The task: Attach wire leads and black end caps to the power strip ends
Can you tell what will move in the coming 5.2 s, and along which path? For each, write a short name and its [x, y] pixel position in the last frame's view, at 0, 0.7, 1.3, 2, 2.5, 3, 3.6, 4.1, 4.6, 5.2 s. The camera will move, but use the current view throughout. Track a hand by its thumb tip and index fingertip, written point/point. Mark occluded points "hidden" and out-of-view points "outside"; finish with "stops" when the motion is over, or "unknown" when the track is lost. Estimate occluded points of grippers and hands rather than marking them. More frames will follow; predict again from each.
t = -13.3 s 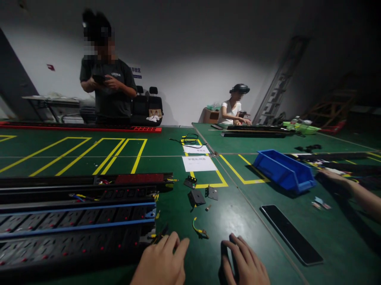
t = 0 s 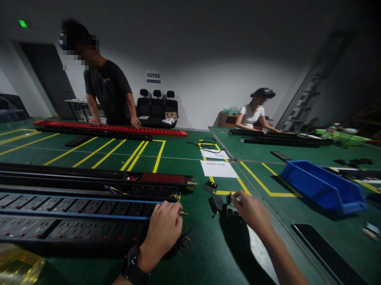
black end cap: [186, 242] [186, 242] [186, 242] [186, 242] [186, 236] [211, 252] hidden hidden hidden hidden
black end cap: [232, 199] [226, 192] [192, 209] [198, 210] [200, 210] [200, 210] [200, 214] [194, 242] stops
left hand: [173, 215]/[181, 216] [173, 216]/[181, 216] [173, 215]/[181, 216] [174, 214]/[181, 216] [173, 214]/[180, 216] [173, 215]/[180, 217] [174, 215]/[181, 217] [173, 214]/[181, 217] [180, 219]/[181, 225] [183, 224]/[181, 234]
right hand: [235, 199]/[234, 201] [230, 193]/[228, 196] [200, 213]/[196, 216] [206, 212]/[202, 215] [193, 231]/[192, 234] [214, 235]/[213, 238] [206, 222]/[205, 226] [206, 248]/[208, 258] [207, 250]/[194, 259] [205, 249]/[196, 257]

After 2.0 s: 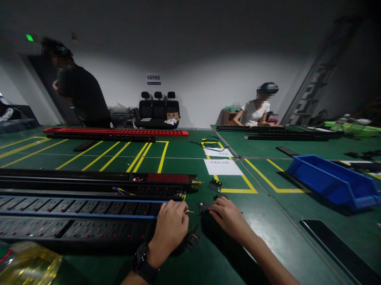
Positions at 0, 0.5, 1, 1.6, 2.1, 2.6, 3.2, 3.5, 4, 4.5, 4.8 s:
black end cap: [193, 240] [193, 233] [219, 249] hidden hidden hidden hidden hidden hidden hidden hidden
black end cap: [204, 208] [206, 207] [206, 207] [206, 211] [201, 239] [199, 238] [198, 238] [197, 235] hidden hidden hidden
left hand: [180, 212]/[187, 214] [180, 212]/[186, 214] [179, 213]/[186, 215] [180, 213]/[187, 215] [180, 213]/[187, 214] [186, 217]/[188, 223] [190, 222]/[188, 232] [189, 232]/[192, 235] [189, 224]/[189, 231] [187, 222]/[187, 230] [187, 223]/[186, 233]
right hand: [212, 210]/[208, 212] [200, 228]/[199, 231] [221, 232]/[220, 235] [213, 219]/[211, 223] [213, 244]/[215, 254] [215, 247]/[202, 255] [213, 245]/[204, 254] [203, 242]/[203, 239] [201, 245]/[201, 240] [201, 242]/[201, 241] [199, 241]/[200, 241]

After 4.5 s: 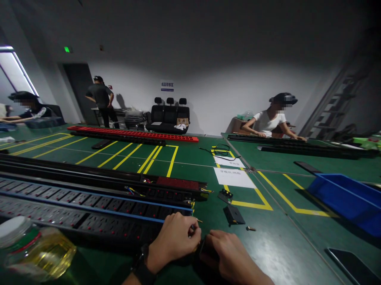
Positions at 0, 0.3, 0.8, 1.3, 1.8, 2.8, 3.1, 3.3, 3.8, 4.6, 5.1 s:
black end cap: hidden hidden hidden [229, 261] [249, 280] [199, 226] [199, 221] [199, 220] [202, 223] stops
yellow-green wire lead: [194, 243] [194, 243] [194, 243] [194, 243] [194, 243] [194, 243] [194, 243] [194, 243] [194, 243] [202, 240] [202, 242]
left hand: [197, 231]/[196, 238] [197, 232]/[195, 242] [197, 234]/[198, 243] [195, 221]/[195, 230] [192, 215]/[193, 220] [191, 220]/[197, 221] [190, 220]/[197, 220] [190, 220]/[197, 221] [189, 218]/[194, 222] [192, 236]/[197, 240] [190, 230]/[195, 236]
right hand: [209, 254]/[209, 253] [207, 253]/[208, 253] [203, 249]/[205, 252] [237, 265]/[234, 267] outside [214, 236]/[197, 234] [211, 235]/[193, 232] [211, 233]/[195, 232] [208, 243]/[204, 237] stops

